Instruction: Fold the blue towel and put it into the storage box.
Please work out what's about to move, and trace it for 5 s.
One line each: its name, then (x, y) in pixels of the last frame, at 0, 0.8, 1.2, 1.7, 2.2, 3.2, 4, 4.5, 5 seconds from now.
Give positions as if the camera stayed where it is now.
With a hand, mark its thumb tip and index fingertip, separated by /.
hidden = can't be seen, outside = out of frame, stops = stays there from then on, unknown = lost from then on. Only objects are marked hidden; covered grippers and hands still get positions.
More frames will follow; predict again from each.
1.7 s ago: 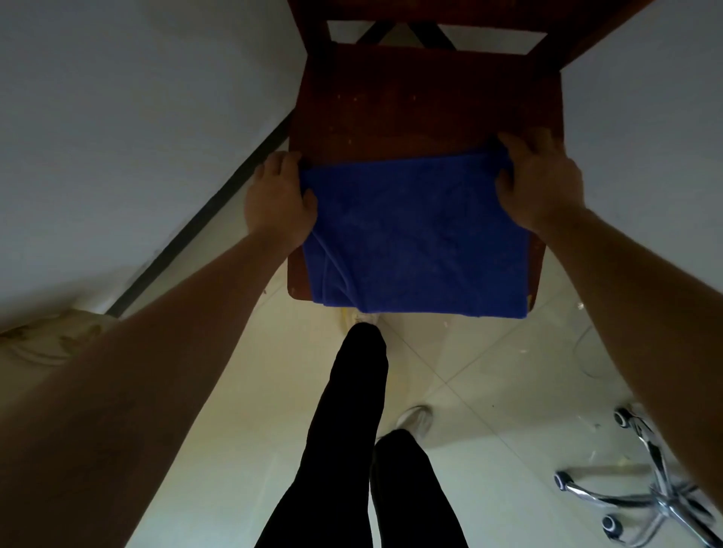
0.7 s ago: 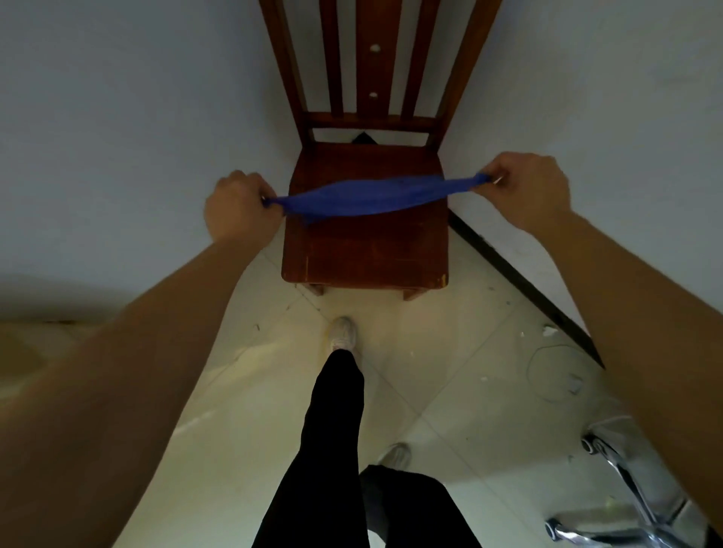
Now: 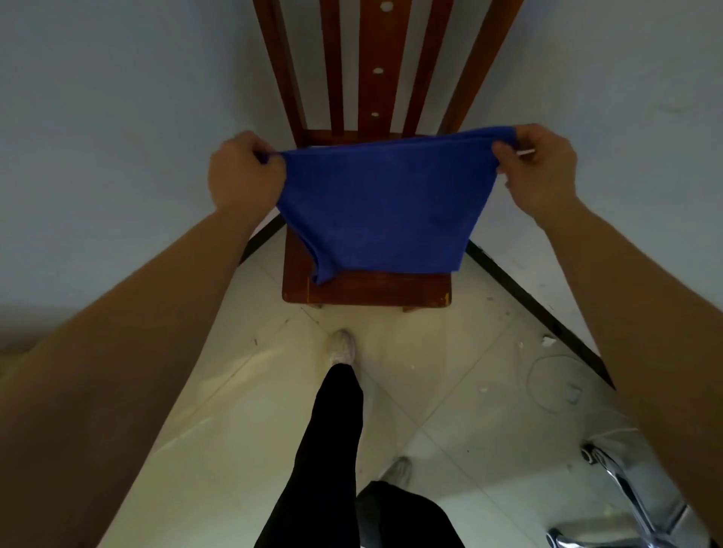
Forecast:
blue towel: (386, 206) (360, 261) (360, 244) (357, 230) (357, 221) (381, 268) (339, 266) (343, 269) (370, 246)
left hand: (269, 157)/(270, 156) (298, 344)/(307, 338) (290, 264)/(294, 267) (274, 215)/(276, 202) (330, 229)/(323, 206) (377, 304)/(374, 239) (269, 269)/(268, 268) (315, 264)/(316, 270) (330, 205)/(346, 227)
right hand: (499, 143)/(499, 138) (442, 326)/(444, 320) (433, 245)/(432, 251) (420, 194)/(423, 198) (409, 214)/(422, 234) (431, 274)/(436, 285) (306, 298)/(315, 290) (367, 260)/(375, 255) (401, 247)/(400, 242)

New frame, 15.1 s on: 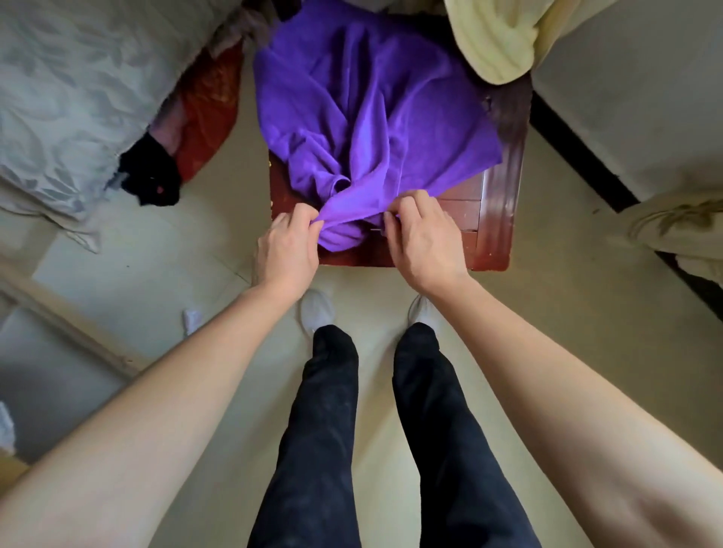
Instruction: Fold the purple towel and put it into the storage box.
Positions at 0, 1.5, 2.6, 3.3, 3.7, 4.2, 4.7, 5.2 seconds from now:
purple towel: (367, 122) (372, 145) hidden hidden hidden hidden (405, 337) (383, 308)
left hand: (314, 221)/(307, 219) (272, 216)/(261, 217) unknown
right hand: (389, 214)/(400, 217) (424, 254)/(455, 178) unknown

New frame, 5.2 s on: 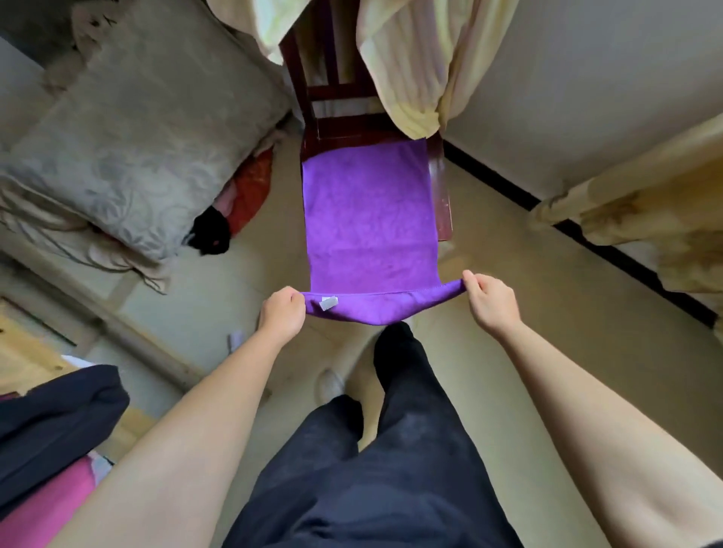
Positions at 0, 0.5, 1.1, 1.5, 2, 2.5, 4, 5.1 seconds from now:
purple towel: (373, 235) (376, 182) (367, 194) (364, 188) (360, 189) (359, 184) (360, 206) (366, 216)
left hand: (290, 296)/(299, 301) (294, 181)/(296, 189) (297, 149)/(296, 157) (318, 154)/(305, 143) (304, 158)/(301, 152) (302, 152)/(298, 153) (325, 241)/(323, 259) (323, 264)/(315, 267)
right hand: (469, 271)/(475, 300) (454, 146)/(458, 168) (422, 130)/(424, 146) (402, 143)/(412, 151) (399, 147)/(405, 135) (404, 148)/(406, 146) (418, 229)/(429, 244) (430, 250)/(440, 260)

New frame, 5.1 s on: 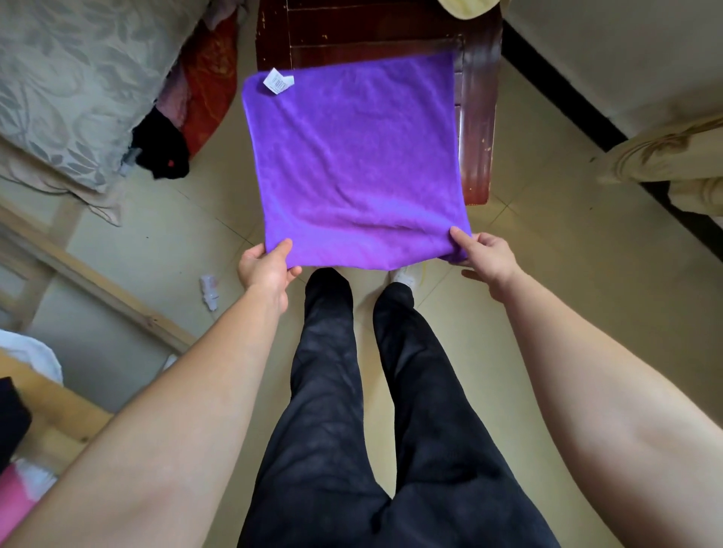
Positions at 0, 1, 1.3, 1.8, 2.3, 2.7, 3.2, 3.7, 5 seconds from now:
purple towel: (359, 167) (349, 130) (349, 128) (346, 106) (351, 95) (365, 116) (387, 133) (399, 125) (348, 122)
left hand: (291, 242)/(279, 243) (262, 138)/(245, 128) (246, 135)/(245, 126) (233, 78)/(240, 86) (253, 64)/(232, 41) (336, 156)/(319, 116) (377, 168)/(380, 87) (389, 182)/(394, 85) (270, 84)/(277, 92)
right hand: (451, 229)/(464, 246) (424, 88)/(444, 97) (441, 97)/(454, 83) (454, 53)/(454, 65) (440, 46)/(463, 75) (461, 93)/(471, 127) (462, 122)/(469, 152) (482, 111)/(484, 129) (299, 169)/(303, 158)

